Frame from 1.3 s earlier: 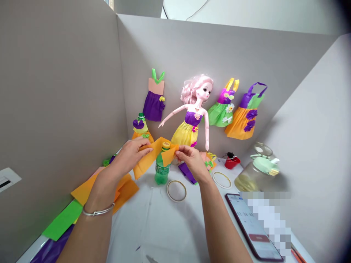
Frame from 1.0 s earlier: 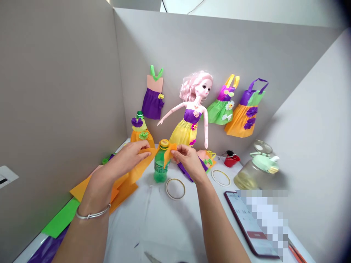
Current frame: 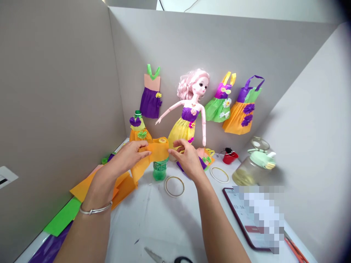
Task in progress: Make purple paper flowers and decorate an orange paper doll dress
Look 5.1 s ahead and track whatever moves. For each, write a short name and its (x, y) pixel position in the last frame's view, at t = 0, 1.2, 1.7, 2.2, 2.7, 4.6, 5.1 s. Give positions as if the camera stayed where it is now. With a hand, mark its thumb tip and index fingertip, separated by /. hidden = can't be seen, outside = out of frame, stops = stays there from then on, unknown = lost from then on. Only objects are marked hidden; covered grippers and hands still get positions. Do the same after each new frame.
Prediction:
long orange paper strip: (146, 157) (141, 158) (140, 161) (139, 161) (145, 147) (156, 165) (156, 213)
left hand: (151, 152)/(144, 155) (144, 156)/(134, 158) (148, 157)/(138, 157) (148, 157)/(137, 157) (143, 148)/(139, 152) unknown
right hand: (168, 149)/(172, 147) (159, 148)/(157, 150) (158, 147)/(155, 150) (157, 148)/(156, 150) (167, 141)/(166, 142) (176, 144)/(175, 148) (206, 196)/(203, 200)

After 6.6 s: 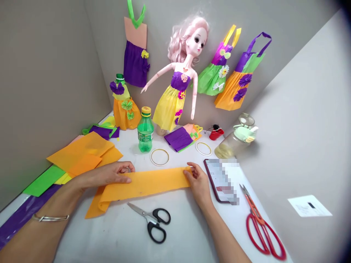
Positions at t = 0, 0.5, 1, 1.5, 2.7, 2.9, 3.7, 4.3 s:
long orange paper strip: (141, 184) (144, 179) (136, 180) (134, 181) (131, 184) (133, 180) (136, 179) (137, 181)
left hand: (133, 181)/(132, 177) (121, 173)/(116, 175) (112, 180)/(102, 178) (110, 181)/(101, 179) unknown

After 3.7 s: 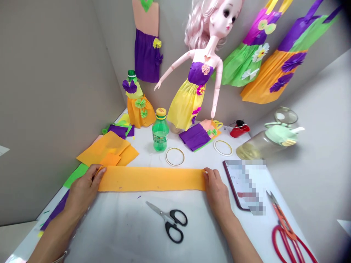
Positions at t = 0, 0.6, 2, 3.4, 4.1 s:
left hand: (104, 170)/(103, 172) (117, 172)/(110, 159) (137, 209)/(132, 178) (146, 222)/(147, 187) (137, 218)/(140, 194)
right hand: (206, 175)/(203, 172) (201, 174)/(206, 163) (191, 206)/(198, 181) (194, 215)/(195, 188) (199, 211)/(202, 186)

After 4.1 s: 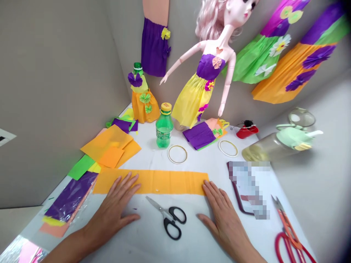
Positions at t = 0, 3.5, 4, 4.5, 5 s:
black-handled scissors: (168, 216) (208, 244) (218, 256) stops
large red-handled scissors: (290, 243) (290, 243) (290, 246) (249, 254) outside
left hand: (137, 212)/(140, 188) (147, 185)/(149, 188) (148, 187)/(148, 189) (147, 187)/(148, 188) (146, 183)/(149, 187)
right hand: (199, 210)/(204, 185) (213, 262)/(213, 234) (287, 262)/(285, 251) unknown

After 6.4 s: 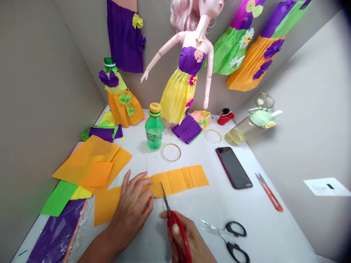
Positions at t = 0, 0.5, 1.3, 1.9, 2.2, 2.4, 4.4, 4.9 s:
long orange paper strip: (154, 186) (154, 188) (155, 187) (152, 188) (117, 202) (116, 202) (69, 191) (69, 191)
large red-handled scissors: (174, 225) (174, 226) (177, 227) (170, 214) (168, 212) (168, 211) (252, 233) (259, 201)
left hand: (149, 194)/(152, 200) (148, 195)/(152, 200) (150, 195)/(154, 199) (149, 194)/(154, 199) (148, 194)/(153, 200) (149, 194)/(152, 200) (176, 180)/(178, 170) (177, 167)/(178, 163)
right hand: (174, 221)/(161, 217) (172, 222)/(163, 219) (174, 212)/(162, 220) (162, 201)/(163, 215) (162, 200)/(163, 214) (162, 200)/(162, 214) (248, 240)/(232, 214) (244, 204)/(221, 175)

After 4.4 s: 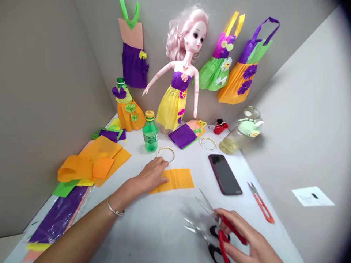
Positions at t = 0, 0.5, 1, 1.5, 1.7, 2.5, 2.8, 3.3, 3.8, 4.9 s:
short orange paper piece: (174, 180) (163, 170) (167, 175) (174, 176) (181, 190) (168, 180) (167, 181) (168, 182) (168, 183) (169, 185)
large red-handled scissors: (223, 224) (214, 188) (191, 183) (200, 175) (195, 184) (194, 185) (190, 190) stops
left hand: (166, 179)/(169, 170) (165, 163)/(168, 162) (161, 167)/(161, 158) (142, 158)/(138, 155) (171, 185)/(167, 155) (171, 168)/(168, 174) (171, 168)/(169, 172) (172, 169)/(172, 171) (170, 170)/(171, 170) (172, 172)/(173, 173)
right hand: (224, 238)/(214, 213) (210, 192)/(200, 172) (179, 179)/(183, 170) (186, 178)/(188, 161) (186, 196)/(179, 168) (186, 203)/(181, 172) (183, 208)/(179, 175) (182, 208)/(177, 177) (181, 205)/(177, 180) (181, 201)/(177, 179)

